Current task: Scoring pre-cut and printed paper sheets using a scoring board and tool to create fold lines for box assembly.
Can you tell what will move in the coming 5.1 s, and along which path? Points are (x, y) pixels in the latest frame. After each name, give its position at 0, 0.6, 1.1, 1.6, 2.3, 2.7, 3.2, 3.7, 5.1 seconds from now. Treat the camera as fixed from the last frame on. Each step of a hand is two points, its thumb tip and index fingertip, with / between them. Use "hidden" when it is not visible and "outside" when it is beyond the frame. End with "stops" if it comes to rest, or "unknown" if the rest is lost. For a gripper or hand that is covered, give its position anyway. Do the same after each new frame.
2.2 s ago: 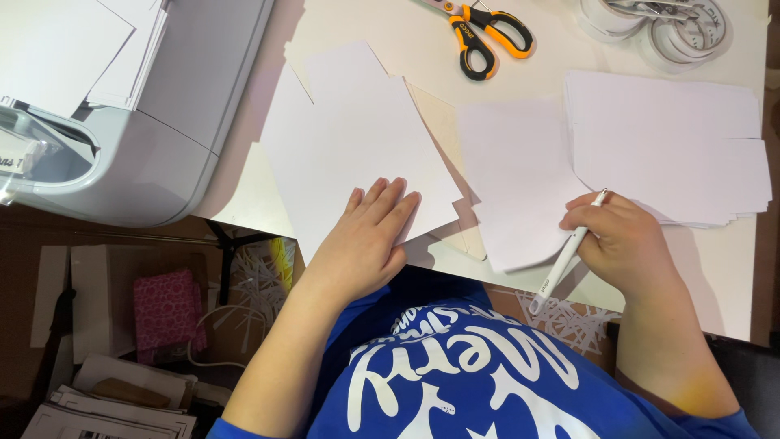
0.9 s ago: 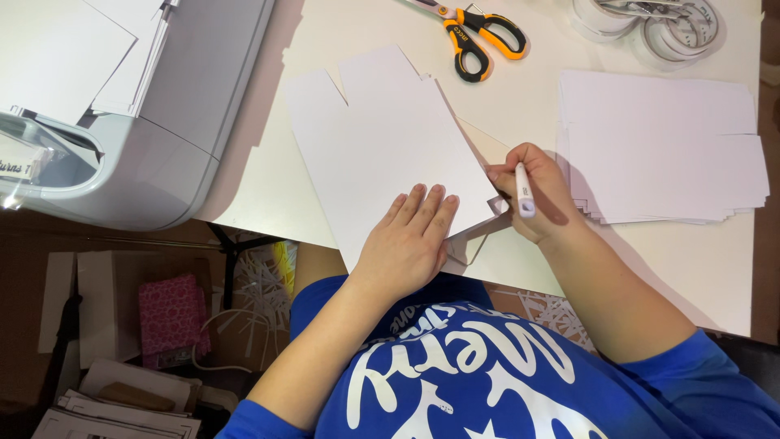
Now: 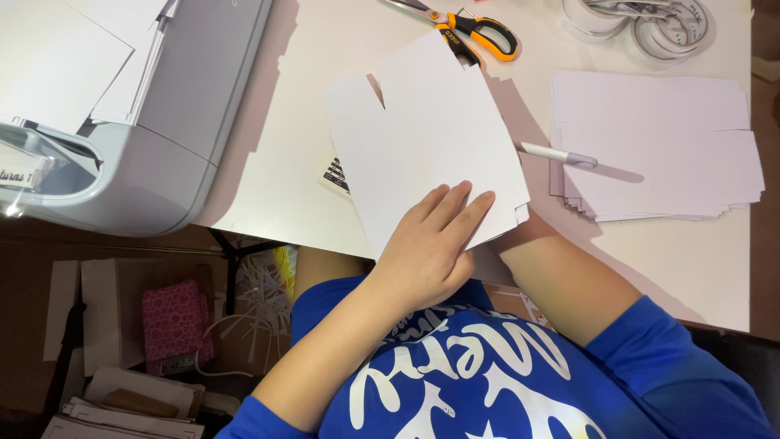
white scoring stylus: (555, 155) (571, 209) (378, 185) (395, 206) (443, 145) (462, 134) (461, 134) (443, 132) (443, 127)
purple and white printed box template: (427, 152) (477, 127) (393, 192) (375, 197) (382, 187) (380, 190) (385, 185) (384, 208) (371, 197)
left hand: (467, 254)/(494, 200) (425, 239)/(456, 202) (302, 212)/(349, 172) (291, 205)/(240, 150) (408, 187)/(384, 144) (445, 209)/(436, 151) (456, 214)/(456, 164) (452, 227)/(436, 166) (429, 206)/(396, 144)
right hand: (496, 137)/(487, 142) (557, 139)/(543, 106) (366, 165)/(403, 136) (381, 201)/(400, 172) (448, 131)/(470, 121) (461, 130)/(481, 113) (466, 122)/(488, 114) (444, 123)/(462, 113) (442, 118)/(462, 112)

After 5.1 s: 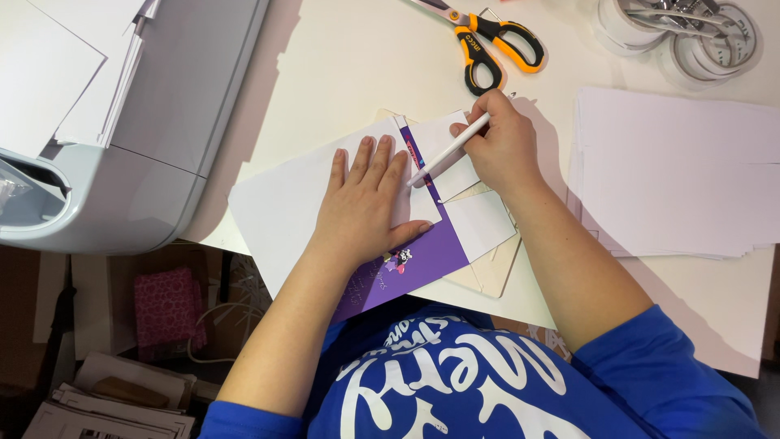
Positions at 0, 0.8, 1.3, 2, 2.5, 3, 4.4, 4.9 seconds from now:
white scoring stylus: (455, 144) (453, 137) (454, 137) (529, 224) (504, 236) (503, 236) (501, 237) (466, 170)
right hand: (455, 133)/(477, 130) (457, 126)/(478, 126) (463, 132)/(477, 128) (506, 201)/(527, 188) (482, 259)/(507, 215) (481, 259)/(506, 218) (481, 258)/(507, 222) (461, 158)/(487, 156)

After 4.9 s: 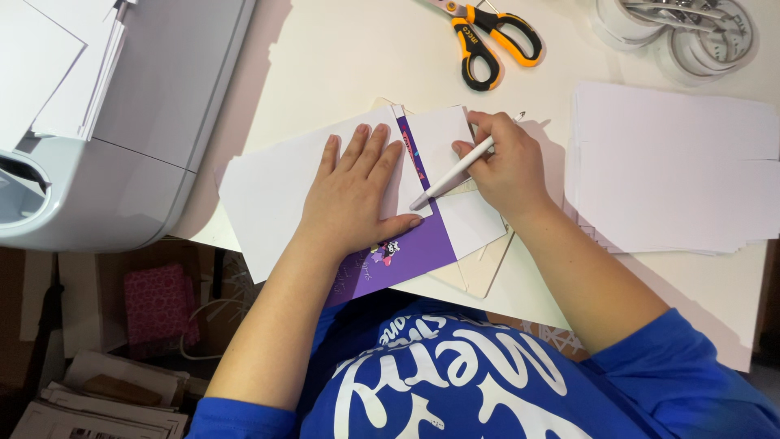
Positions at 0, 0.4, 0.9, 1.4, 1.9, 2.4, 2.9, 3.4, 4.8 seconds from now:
white scoring stylus: (462, 165) (461, 163) (466, 161) (468, 163) (467, 151) (465, 155) (515, 159) (492, 255) (488, 251)
right hand: (458, 153)/(483, 150) (455, 151)/(476, 148) (453, 157)/(483, 144) (455, 158)/(484, 146) (463, 137)/(489, 136) (464, 138)/(483, 135) (501, 137)/(520, 136) (470, 241)/(500, 230) (464, 252)/(495, 226)

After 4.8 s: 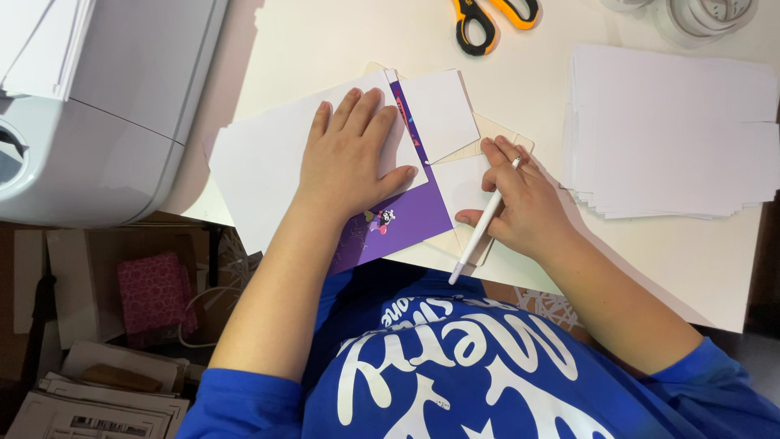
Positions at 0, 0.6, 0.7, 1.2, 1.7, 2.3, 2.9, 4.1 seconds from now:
white scoring stylus: (485, 221) (497, 73) (478, 75) (460, 88) (485, 141) (516, 214) (525, 151) (507, 195)
purple and white printed box template: (356, 169) (353, 180) (352, 181) (351, 186) (349, 189) (350, 188) (351, 185) (350, 180)
left hand: (414, 177)/(394, 115) (413, 171)/(390, 103) (411, 171)/(388, 104) (415, 171)/(386, 106) stops
right hand: (461, 223)/(492, 195) (439, 85)/(438, 73) (422, 91)/(425, 83) (411, 91)/(409, 91) (432, 137)/(432, 142) (454, 205)/(464, 213) (460, 158)/(463, 152) (444, 184)/(456, 189)

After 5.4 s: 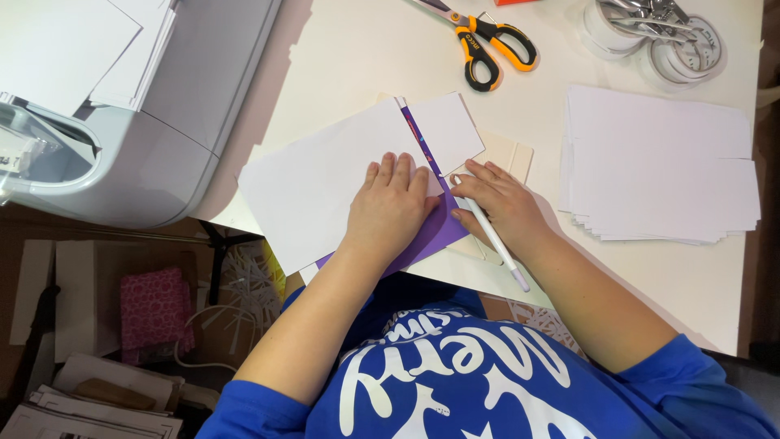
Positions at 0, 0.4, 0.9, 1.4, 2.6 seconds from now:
white scoring stylus: (490, 233) (492, 233) (513, 217) (524, 196) (485, 164)
purple and white printed box template: (372, 195) (374, 195) (374, 216) (384, 170) (411, 190)
cream scoring board: (439, 180) (439, 180) (443, 188) (460, 185) (456, 191)
left hand: (438, 203)/(423, 173) (402, 174)/(409, 162) (365, 170)/(361, 123) (339, 152)/(337, 125) (471, 237)/(458, 178)
right hand: (456, 218)/(454, 201) (454, 219)/(454, 203) (475, 199)/(478, 179) (497, 172)/(505, 160) (454, 151)/(475, 141)

